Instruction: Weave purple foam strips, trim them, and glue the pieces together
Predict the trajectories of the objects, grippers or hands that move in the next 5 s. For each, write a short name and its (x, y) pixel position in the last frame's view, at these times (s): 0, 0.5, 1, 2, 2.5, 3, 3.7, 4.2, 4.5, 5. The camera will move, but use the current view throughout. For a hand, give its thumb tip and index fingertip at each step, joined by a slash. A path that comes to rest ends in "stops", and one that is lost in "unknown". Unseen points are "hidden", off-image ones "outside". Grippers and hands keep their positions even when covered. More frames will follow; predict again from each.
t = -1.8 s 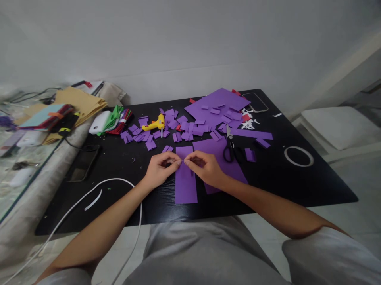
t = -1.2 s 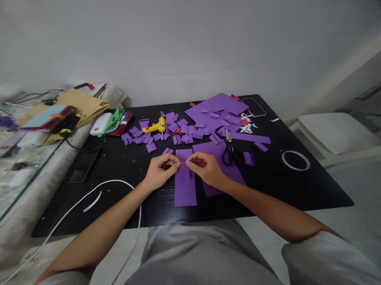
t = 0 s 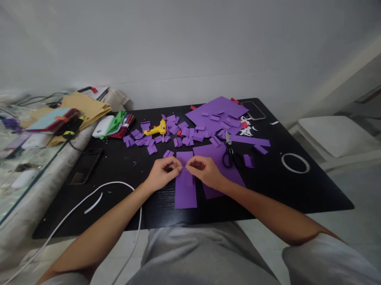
small folded purple foam strip: (185, 169) (184, 172) (184, 172) (184, 159) (183, 158) (183, 160) (184, 164) (185, 166) (184, 166) (185, 161)
left hand: (183, 168)/(180, 170) (180, 166)/(178, 168) (180, 165)/(177, 167) (177, 158)/(176, 159) (179, 160)/(179, 157) (178, 158)/(180, 155) (181, 162)/(180, 159) (182, 164)/(181, 159) (182, 166)/(182, 161) (179, 166)/(183, 166)
right hand: (185, 168)/(186, 169) (189, 168)/(190, 168) (188, 167)/(190, 167) (188, 156)/(191, 157) (188, 160)/(188, 154) (187, 169)/(186, 153) (186, 169)/(185, 156) (187, 166)/(189, 156) (186, 165)/(184, 160) (186, 164)/(187, 156)

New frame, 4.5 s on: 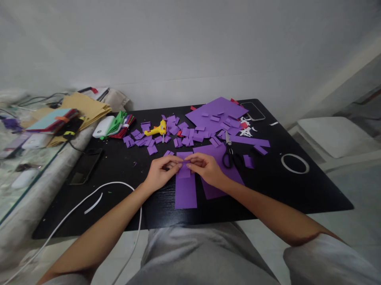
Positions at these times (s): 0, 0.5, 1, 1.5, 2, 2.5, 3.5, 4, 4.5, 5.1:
small folded purple foam strip: (184, 166) (185, 161) (185, 162) (185, 164) (184, 159) (185, 164) (181, 157) (183, 160) (182, 165) (180, 164)
left hand: (183, 166)/(182, 162) (180, 167)/(183, 166) (184, 167)/(180, 164) (183, 169)/(179, 164) (182, 165)/(176, 156) (180, 163)/(179, 159) (179, 160)/(176, 158) (181, 165)/(178, 157) (180, 168)/(180, 166) (181, 167)/(179, 164)

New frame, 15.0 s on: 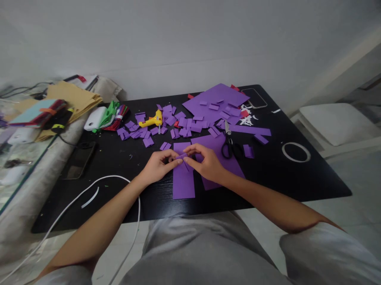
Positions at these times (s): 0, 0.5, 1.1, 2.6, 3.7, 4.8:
small folded purple foam strip: (182, 161) (183, 161) (179, 161) (178, 156) (181, 154) (188, 152)
left hand: (182, 161)/(179, 163) (180, 157)/(176, 162) (176, 156)/(181, 152) (178, 155)/(174, 155) (181, 155)/(177, 157) (179, 158)/(180, 156)
right hand: (185, 159)/(184, 152) (188, 155)/(182, 153) (184, 157)/(182, 152) (183, 169)/(178, 150) (181, 156)/(183, 158) (182, 159)/(185, 156)

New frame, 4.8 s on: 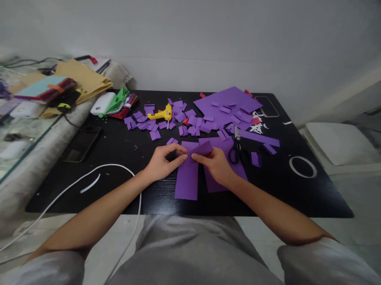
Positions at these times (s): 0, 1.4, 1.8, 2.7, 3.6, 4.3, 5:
small folded purple foam strip: (197, 151) (190, 155) (190, 156) (192, 147) (191, 150) (189, 147) (192, 150)
wide rectangular purple foam piece: (188, 171) (188, 171) (188, 171) (188, 171) (196, 173) stops
right hand: (191, 157)/(193, 155) (190, 157)/(194, 155) (191, 156)/(195, 156) (192, 153)/(195, 155) (191, 153)/(194, 152) (195, 150)/(194, 150) (190, 156)/(193, 157)

